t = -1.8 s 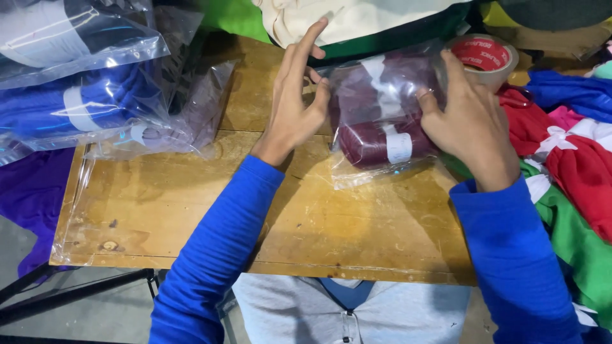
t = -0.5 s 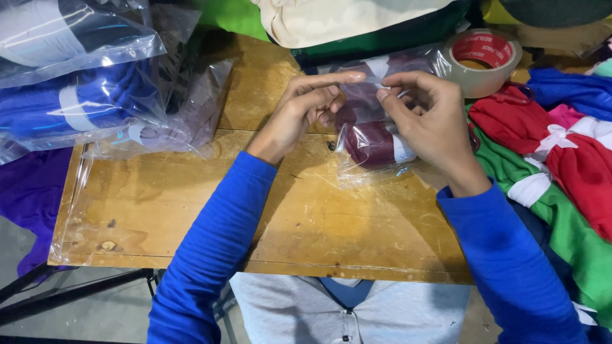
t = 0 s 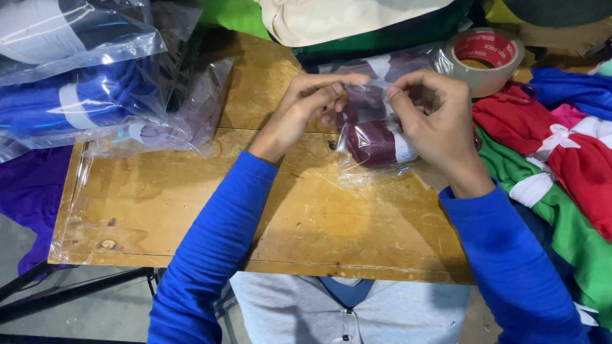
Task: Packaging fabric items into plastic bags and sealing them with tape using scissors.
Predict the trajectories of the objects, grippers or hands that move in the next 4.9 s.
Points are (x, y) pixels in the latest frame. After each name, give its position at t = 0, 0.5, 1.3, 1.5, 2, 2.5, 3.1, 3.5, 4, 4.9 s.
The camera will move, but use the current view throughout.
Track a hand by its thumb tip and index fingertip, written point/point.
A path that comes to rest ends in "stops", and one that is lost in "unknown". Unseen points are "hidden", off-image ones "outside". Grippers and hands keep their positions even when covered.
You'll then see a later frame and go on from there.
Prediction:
strip of clear tape: (377, 84) (373, 90) (369, 98) (369, 100) (349, 123) (344, 126) (343, 128) stops
left hand: (335, 91)/(362, 76) (327, 89)/(318, 113) (349, 108)/(333, 116) (349, 107)/(333, 116) (343, 120)/(337, 119) (340, 128)/(341, 121) (337, 132)/(337, 124) (332, 124)/(338, 124) (344, 129)/(338, 127) (337, 133)/(336, 126)
right hand: (391, 90)/(386, 90) (395, 95)/(390, 101) (386, 96)/(382, 104) (388, 95)/(382, 103) (368, 122)/(369, 127) (358, 129)/(359, 136) (355, 133)/(360, 139) (356, 135)/(362, 141) (359, 135)/(359, 140) (353, 132)/(353, 138)

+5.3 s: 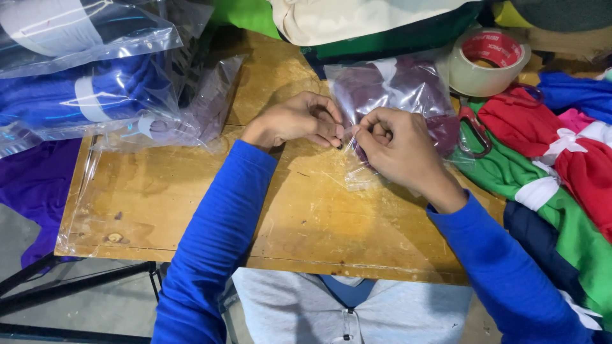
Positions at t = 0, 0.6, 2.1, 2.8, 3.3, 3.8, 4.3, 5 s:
left hand: (343, 135)/(344, 126) (343, 135)/(344, 124) (351, 122)/(345, 133) (350, 123)/(344, 132) (347, 129)/(342, 134) (338, 130)/(339, 135) (345, 132)/(334, 123) (346, 138)/(337, 130)

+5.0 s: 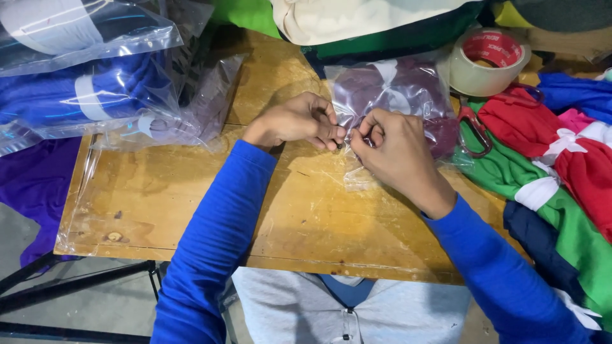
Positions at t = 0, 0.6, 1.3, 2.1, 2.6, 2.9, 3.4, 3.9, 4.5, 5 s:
clear bag of maroon fabric: (395, 119) (394, 119) (393, 120) (393, 120) (393, 120) (393, 120) (390, 119) (390, 114) (394, 72) (380, 71)
left hand: (346, 137)/(337, 130) (347, 140)/(335, 127) (346, 142)/(333, 128) (349, 146)/(330, 126) (350, 146)/(331, 126) (346, 150)/(334, 127) (356, 124)/(334, 131) (360, 130)/(354, 110) (343, 105)/(340, 60) (349, 101)/(308, 67)
right hand: (353, 136)/(364, 140) (357, 133)/(369, 139) (365, 132)/(389, 119) (368, 129)/(391, 123) (360, 132)/(389, 123) (372, 127)/(388, 121) (391, 97)/(394, 104) (429, 90)/(440, 75) (433, 59)/(498, 18) (421, 78)/(452, 36)

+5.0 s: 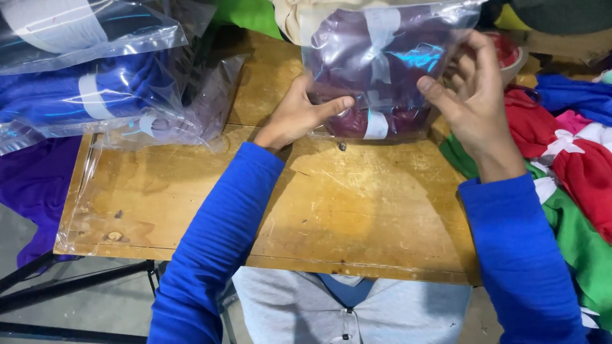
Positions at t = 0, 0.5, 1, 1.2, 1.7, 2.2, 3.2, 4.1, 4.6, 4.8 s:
clear bag of maroon fabric: (381, 73) (380, 68) (378, 69) (378, 71) (376, 69) (376, 71) (367, 97) (381, 80) (364, 111) (364, 113)
left hand: (350, 102)/(308, 68) (349, 96)/(329, 68) (361, 105)/(340, 71) (355, 98)/(332, 85) (353, 95)/(332, 82) (354, 97)/(334, 89) (341, 79)/(327, 74) (344, 113)/(321, 69) (320, 81)/(289, 28) (339, 100)/(341, 65)
right hand: (421, 80)/(451, 39) (402, 100)/(423, 47) (401, 99)/(423, 44) (402, 99)/(423, 47) (401, 102)/(420, 48) (397, 103)/(419, 52) (407, 87)/(414, 87) (386, 119)/(403, 86) (388, 114)/(425, 129) (404, 101)/(421, 105)

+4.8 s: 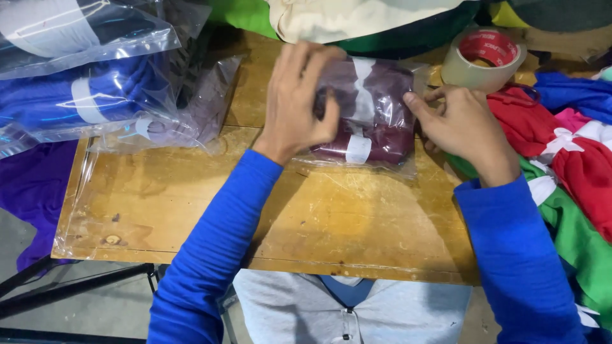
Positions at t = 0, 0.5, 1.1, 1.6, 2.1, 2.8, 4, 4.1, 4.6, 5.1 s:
clear bag of maroon fabric: (361, 113) (322, 108) (285, 98) (301, 95) stops
left hand: (336, 100)/(337, 64) (412, 244)/(419, 238) (414, 238)/(413, 233) (408, 189)/(407, 212) (392, 171)/(386, 197) (379, 154)/(385, 167) outside outside (267, 53)/(274, 52) (247, 76)/(259, 74)
right hand: (402, 100)/(419, 104) (367, 117)/(370, 107) (349, 130)/(338, 109) (374, 117)/(334, 145) (371, 131)/(340, 176) (402, 126)/(386, 125) (368, 138)/(345, 141) (368, 138)/(345, 141) (367, 140)/(342, 145) (363, 139)/(343, 142)

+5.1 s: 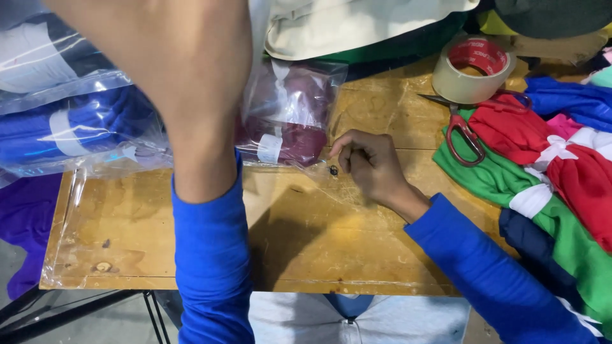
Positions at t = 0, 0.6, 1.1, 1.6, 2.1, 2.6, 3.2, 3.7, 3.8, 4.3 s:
empty clear plastic bag: (254, 62) (304, 101) (320, 94) (317, 124) (300, 169) (295, 177) (287, 174) stops
left hand: (231, 92)/(243, 90) (205, 17)/(246, 16) (178, 8)/(130, 15) (315, 107)/(296, 77) (431, 167)/(427, 144) (379, 155)/(378, 122) (413, 132)/(404, 106) (475, 195)/(518, 144) (476, 199)/(521, 151) (604, 158)/outside
right hand: (351, 152)/(330, 156) (407, 94)/(365, 93) (455, 111)/(437, 102) (409, 85)/(410, 71) (390, 95)/(392, 75) (398, 93)/(391, 81) (393, 131)/(395, 97) (532, 152)/(567, 109) (554, 164)/(601, 125) (561, 193)/(599, 161)

